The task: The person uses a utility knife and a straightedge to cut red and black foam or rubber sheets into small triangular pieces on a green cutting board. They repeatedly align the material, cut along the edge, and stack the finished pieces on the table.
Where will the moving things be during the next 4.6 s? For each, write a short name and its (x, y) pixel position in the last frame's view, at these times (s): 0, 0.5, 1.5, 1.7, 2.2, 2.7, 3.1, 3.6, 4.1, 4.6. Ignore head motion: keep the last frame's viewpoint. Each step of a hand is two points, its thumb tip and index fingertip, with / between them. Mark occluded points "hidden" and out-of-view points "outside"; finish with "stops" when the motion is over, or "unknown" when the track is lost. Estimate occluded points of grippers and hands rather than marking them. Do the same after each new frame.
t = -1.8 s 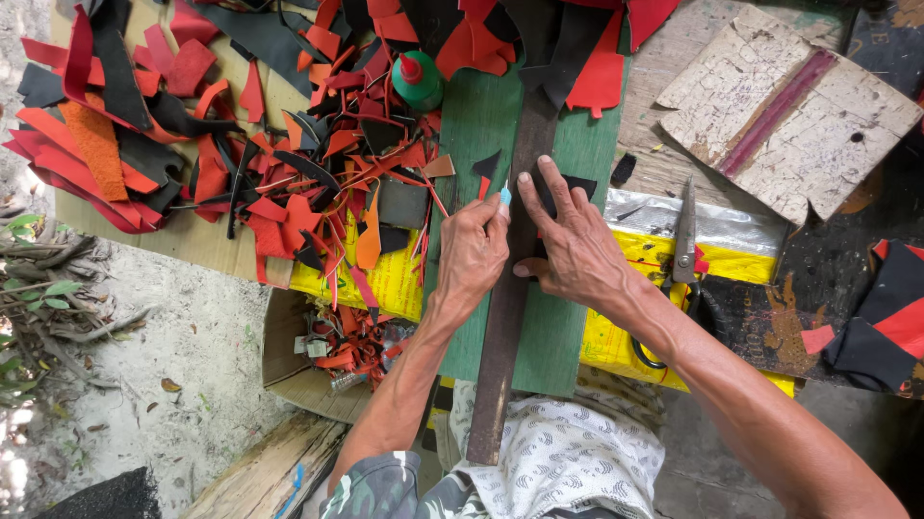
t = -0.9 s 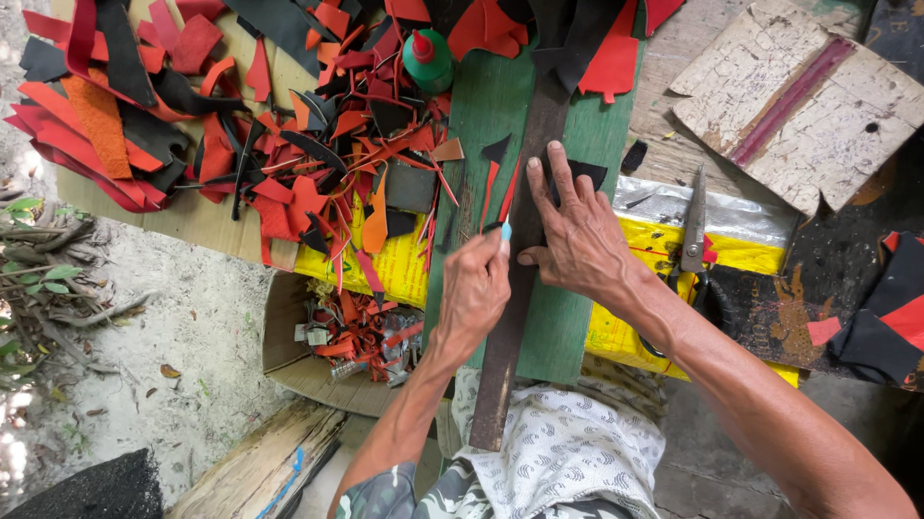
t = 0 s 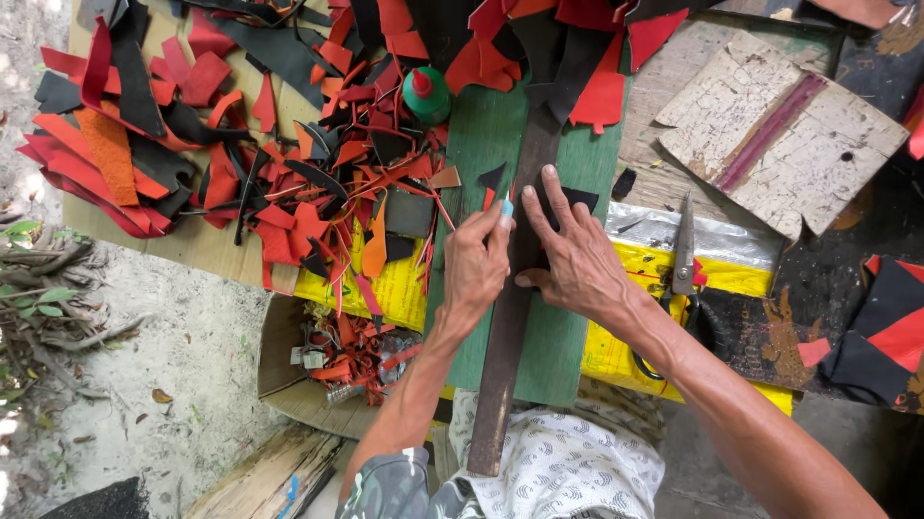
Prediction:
light blue utility knife: (507, 208) (509, 204) (505, 233) (500, 263) (490, 320) (508, 210) (509, 208) (509, 211) (506, 232) (493, 310)
left hand: (507, 215)/(511, 196) (507, 213)/(508, 197) (501, 245)/(505, 232) (499, 262)/(501, 247) (486, 337)/(487, 314) (508, 219)/(508, 196) (505, 218)/(507, 198) (504, 220)/(507, 213) (499, 241)/(506, 224) (491, 315)/(491, 293)

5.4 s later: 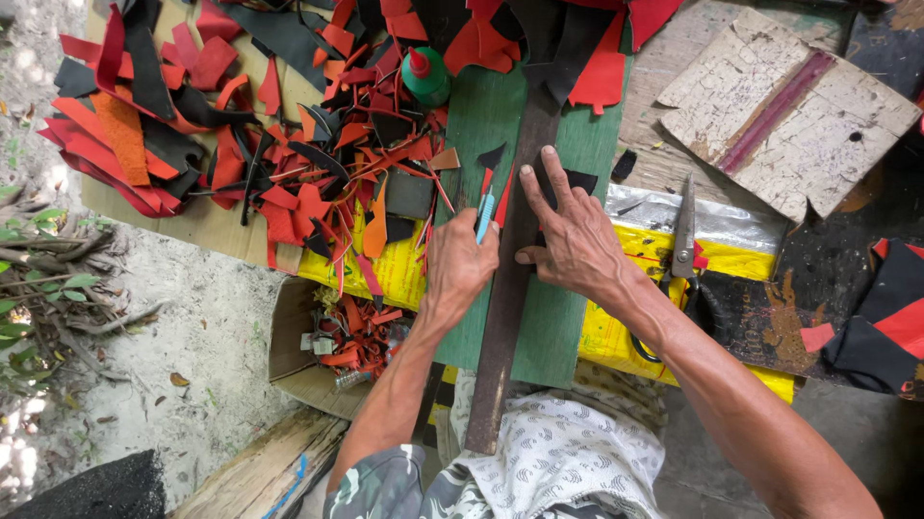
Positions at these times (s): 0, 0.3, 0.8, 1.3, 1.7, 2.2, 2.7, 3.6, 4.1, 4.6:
light blue utility knife: (485, 215) (487, 197) (508, 192) (507, 190) (507, 189) (507, 191) (508, 188) (508, 196) (489, 298) (490, 221)
left hand: (496, 220)/(482, 234) (487, 206)/(490, 201) (510, 201)/(513, 185) (508, 200)/(513, 186) (503, 198)/(509, 196) (503, 198)/(507, 192) (506, 197)/(510, 187) (502, 208)/(506, 203) (486, 306)/(488, 294) (503, 227)/(485, 234)

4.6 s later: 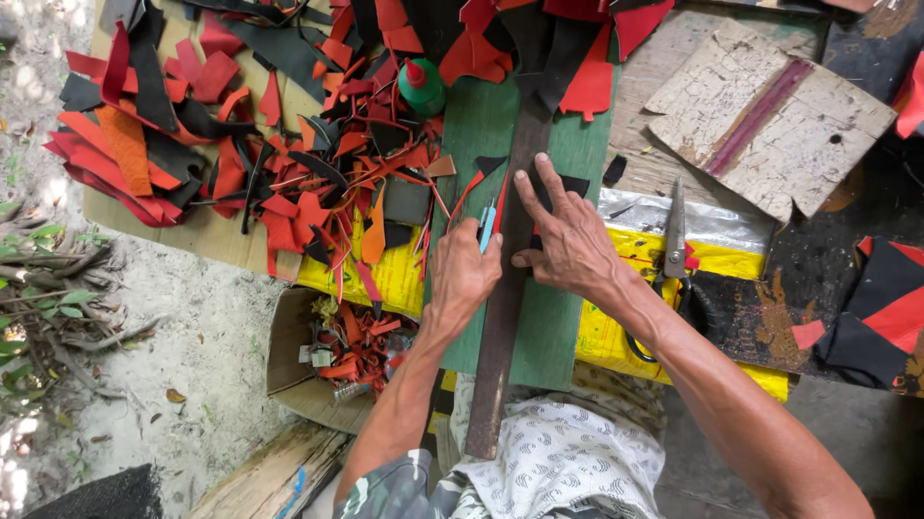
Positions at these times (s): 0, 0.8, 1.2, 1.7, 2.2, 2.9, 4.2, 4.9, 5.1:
light blue utility knife: (487, 226) (486, 215) (501, 199) (502, 199) (503, 196) (500, 206) (503, 198) (490, 208) (465, 195)
black patchwork piece with red triangle: (567, 192) (546, 224) (544, 226) (543, 227) (539, 235) (540, 239) (540, 240) (542, 232) (539, 221)
left hand: (499, 232)/(481, 239) (493, 220)/(489, 204) (506, 213)/(510, 195) (503, 212)/(507, 195) (502, 206)/(501, 204) (492, 219)/(490, 205) (502, 210)/(498, 202) (493, 211)/(482, 210) (476, 200)/(468, 199)
right hand: (522, 270)/(521, 173) (554, 203)/(562, 153) (547, 214)/(535, 171) (553, 215)/(522, 171) (527, 232)/(521, 174) stops

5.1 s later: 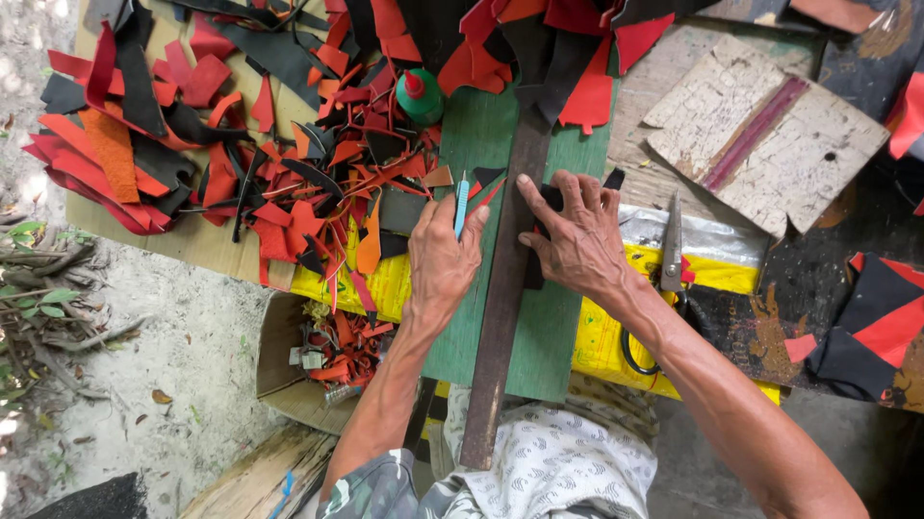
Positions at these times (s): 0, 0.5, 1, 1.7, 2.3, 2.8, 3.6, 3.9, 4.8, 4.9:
light blue utility knife: (462, 205) (498, 209) (500, 203) (461, 183) (449, 392) (402, 360) (389, 343) (373, 328) stops
long dark metal straightedge: (504, 288) (505, 290) (505, 289) (505, 289) (506, 289) (469, 275) (453, 270) (435, 240) stops
black patchwork piece with red triangle: (537, 232) (537, 234) (537, 234) (539, 232) (545, 233) (564, 218) (601, 232) (896, 284) outside outside
left hand: (473, 211)/(465, 209) (499, 222)/(503, 209) (500, 213)/(497, 218) (464, 194)/(454, 190) (472, 407)/(455, 407) (424, 367)/(406, 372) (412, 356)/(398, 360) (398, 341)/(380, 342) (395, 339)/(378, 336) (398, 337)/(378, 334)
right hand: (524, 245)/(521, 181) (522, 249)/(527, 183) (520, 249)/(526, 183) (523, 246)/(538, 176) (552, 204)/(567, 184) (639, 297)/(637, 290) (628, 254)/(631, 251) (875, 342)/(891, 336) outside outside

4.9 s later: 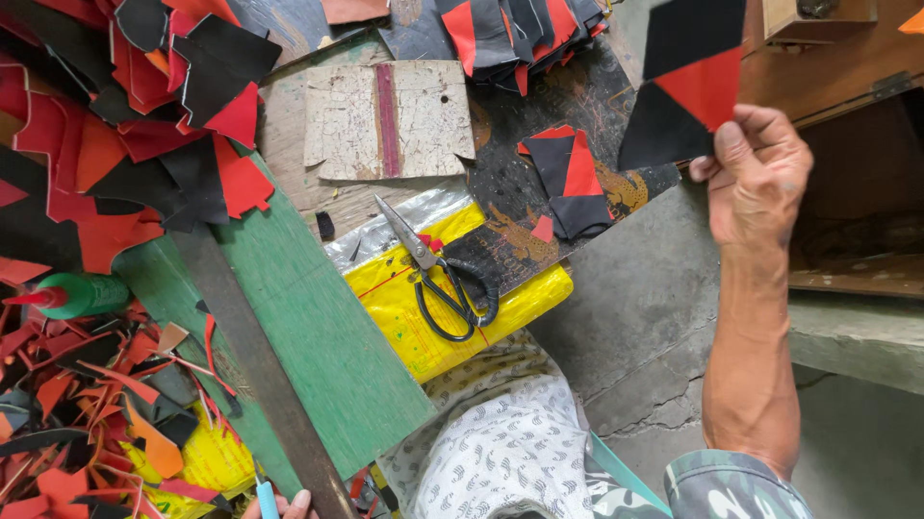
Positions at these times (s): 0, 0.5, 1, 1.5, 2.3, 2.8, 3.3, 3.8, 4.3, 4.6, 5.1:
light blue utility knife: (266, 497) (295, 492) (301, 491) (295, 493) (291, 496) (290, 497) (292, 498) (300, 496) (313, 489) stops
long dark metal straightedge: (261, 372) (297, 370) (300, 361) (298, 368) (295, 371) (294, 370) (297, 371) (300, 365) (307, 348) stops
black patchwork piece with red triangle: (690, 84) (572, 181) stops
jagged red, black and crimson patchwork piece: (205, 179) (205, 179) (208, 175) (287, 286) (330, 278) (341, 280) (339, 282) (363, 92) (362, 125) stops
left hand: (306, 480)/(285, 495) (325, 482)/(315, 502) (331, 482)/(319, 500) (323, 483)/(312, 502) (324, 482)/(312, 503) (323, 482)/(312, 503) (324, 485)/(314, 503) (332, 482)/(319, 499) (346, 474)/(327, 497) stops
right hand: (726, 132)/(730, 122) (443, 218)/(436, 209) (242, 212)/(243, 204) (314, 262)/(302, 246) (409, 302)/(405, 290) (382, 287)/(378, 274) (375, 294)/(367, 274) (393, 114)/(389, 103) (390, 142)/(388, 136) stops

